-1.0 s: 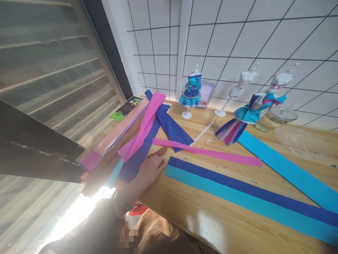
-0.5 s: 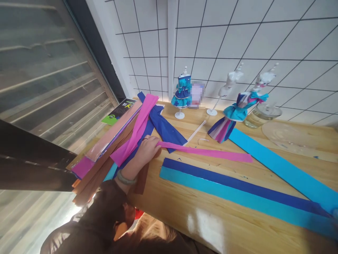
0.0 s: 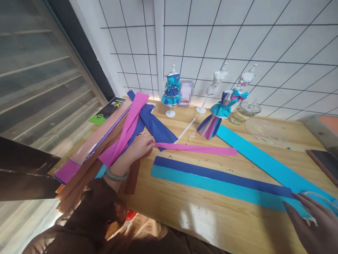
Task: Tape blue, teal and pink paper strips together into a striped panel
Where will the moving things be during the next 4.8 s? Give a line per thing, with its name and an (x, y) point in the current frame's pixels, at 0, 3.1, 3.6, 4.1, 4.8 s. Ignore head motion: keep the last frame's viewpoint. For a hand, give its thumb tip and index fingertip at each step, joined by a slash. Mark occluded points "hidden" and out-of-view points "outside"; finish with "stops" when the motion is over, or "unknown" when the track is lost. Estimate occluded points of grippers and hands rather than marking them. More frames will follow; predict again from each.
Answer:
narrow pink paper strip: (194, 148) (217, 201) (215, 200) (216, 203) (213, 199)
left hand: (155, 144)/(154, 146) (153, 179)/(151, 169) (153, 177)/(152, 166) (151, 179)/(152, 169) (153, 176)/(153, 167)

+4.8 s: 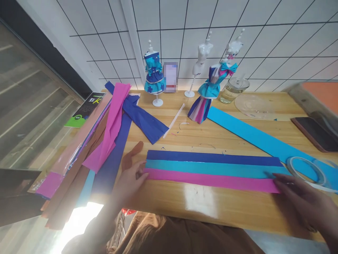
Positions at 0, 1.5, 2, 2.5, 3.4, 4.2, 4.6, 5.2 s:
left hand: (147, 172)/(146, 162) (145, 170)/(145, 162) (146, 170)/(146, 160) (148, 170)/(147, 159) (149, 169)/(147, 158) (180, 176)/(182, 177) (191, 175)/(190, 181) (189, 177)/(188, 181)

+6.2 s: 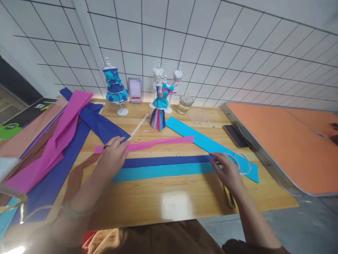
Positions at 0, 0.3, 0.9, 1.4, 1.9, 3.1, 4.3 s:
white double-sided tape roll: (231, 162) (229, 162) (241, 163) (255, 159) (229, 158) (273, 186) (230, 189)
yellow and black thread snips: (229, 197) (229, 197) (233, 188) (242, 172) (206, 180) (169, 145) (164, 149)
left hand: (128, 150)/(131, 142) (151, 175)/(156, 170) (161, 186)/(166, 182) (180, 189)/(182, 179) (200, 185)/(202, 176) (179, 158)/(176, 149) (199, 185)/(198, 188)
right hand: (211, 160)/(208, 155) (236, 169)/(234, 167) (234, 165)/(234, 166) (257, 165)/(255, 165) (244, 172)/(237, 166) (256, 189)/(263, 192) (209, 194)/(216, 191)

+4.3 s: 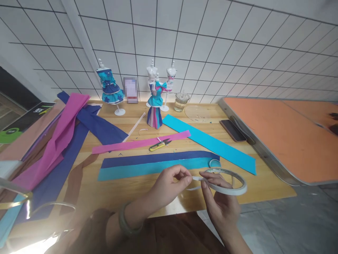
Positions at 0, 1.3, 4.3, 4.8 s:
white double-sided tape roll: (226, 181) (255, 195) hidden hidden
left hand: (192, 178)/(192, 181) (122, 199)/(118, 205) (116, 183)/(124, 182) (128, 187)/(133, 169)
right hand: (203, 186)/(208, 183) (227, 194)/(232, 192) unknown

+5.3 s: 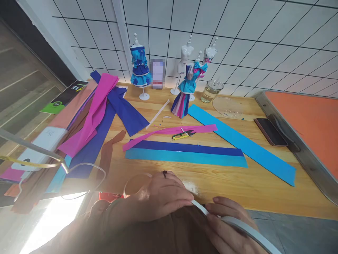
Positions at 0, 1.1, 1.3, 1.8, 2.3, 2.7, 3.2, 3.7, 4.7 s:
white double-sided tape roll: (251, 236) (188, 172) (183, 167) (182, 159) stops
left hand: (192, 202)/(197, 202) (127, 161)/(124, 165) (125, 157)/(123, 162) (124, 155)/(121, 161) (124, 155)/(118, 160) (124, 155)/(118, 161) (124, 155)/(119, 161) (124, 155)/(121, 160) (121, 154)/(118, 159)
right hand: (217, 233)/(203, 223) (172, 169)/(171, 169) (168, 165)/(168, 165) (166, 159)/(167, 160) stops

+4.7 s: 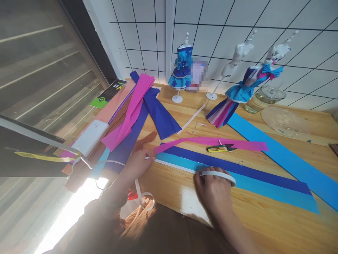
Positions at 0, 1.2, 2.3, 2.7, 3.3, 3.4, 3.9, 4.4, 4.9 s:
white double-sided tape roll: (219, 177) (243, 193) (249, 193) (250, 190) (248, 189) stops
left hand: (153, 156)/(149, 160) (192, 187)/(192, 173) (193, 187)/(193, 172) (193, 187)/(193, 172) (193, 187)/(193, 173) (193, 187)/(193, 173) (192, 186)/(193, 173) (192, 186)/(192, 174) (211, 194)/(210, 180)
right hand: (199, 172)/(201, 175) (210, 183)/(224, 170) (223, 180)/(223, 178) (225, 179)/(227, 174) (223, 178)/(225, 175) stops

